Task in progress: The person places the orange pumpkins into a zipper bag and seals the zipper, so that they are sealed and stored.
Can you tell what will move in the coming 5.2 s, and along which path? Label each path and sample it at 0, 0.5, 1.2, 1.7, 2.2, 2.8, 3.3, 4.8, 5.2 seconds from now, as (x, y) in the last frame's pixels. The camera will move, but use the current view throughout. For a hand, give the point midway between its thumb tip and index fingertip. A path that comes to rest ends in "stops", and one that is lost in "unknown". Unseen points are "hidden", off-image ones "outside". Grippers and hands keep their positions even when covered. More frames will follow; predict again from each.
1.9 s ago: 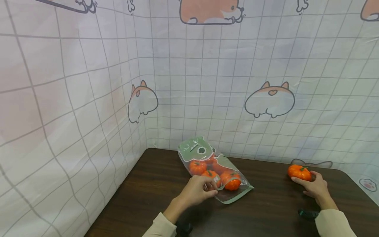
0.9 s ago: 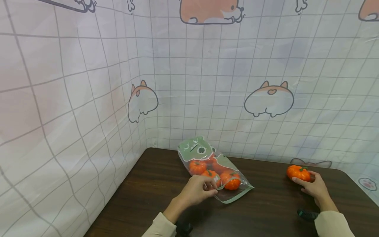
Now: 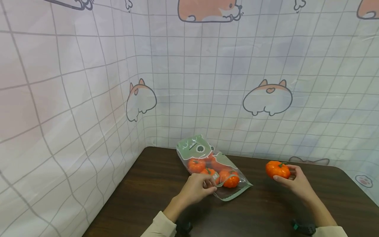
small orange pumpkin: (277, 170) (257, 174) (244, 184) (235, 190) (231, 192) (228, 188) (227, 187) hidden hidden
clear zipper bag with green bear print: (211, 165) (212, 165) (211, 165) (211, 165) (211, 165) (211, 165) (210, 164) (203, 161) (203, 162)
right hand: (277, 168) (258, 172) (245, 181) (236, 187) (232, 188) (226, 183) (225, 183) (221, 178) (228, 172)

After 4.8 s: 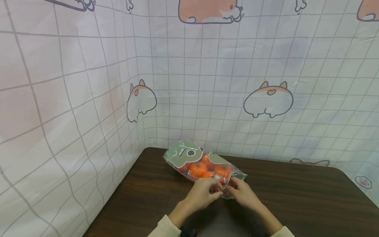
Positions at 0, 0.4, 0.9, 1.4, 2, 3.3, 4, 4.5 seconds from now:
right hand: (223, 182) (230, 175) (235, 177) (239, 177) (237, 184) (235, 191) stops

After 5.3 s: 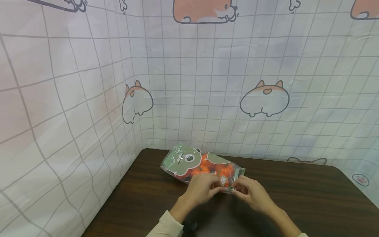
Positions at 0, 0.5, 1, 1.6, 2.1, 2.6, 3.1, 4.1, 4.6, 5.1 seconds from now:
clear zipper bag with green bear print: (203, 167) (203, 167) (204, 168) (205, 168) (206, 168) (207, 168) (208, 168) (210, 168) stops
left hand: (220, 186) (219, 185) (220, 185) (219, 184) (218, 183) (218, 182) (216, 180) (213, 178) (211, 175) (209, 173)
right hand: (230, 189) (232, 188) (234, 188) (235, 188) (237, 188) (238, 187) (239, 187) (241, 186) stops

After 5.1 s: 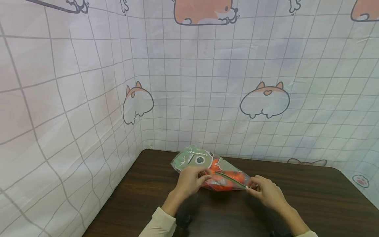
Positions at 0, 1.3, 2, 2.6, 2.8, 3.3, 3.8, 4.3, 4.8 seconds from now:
left hand: (209, 174) (207, 171) (205, 170) (204, 170) (203, 169) (202, 168) (202, 168) (206, 170) (213, 180)
right hand: (244, 186) (249, 186) (251, 186) (252, 185) (253, 185) (255, 185) (255, 185) (257, 185) (253, 185)

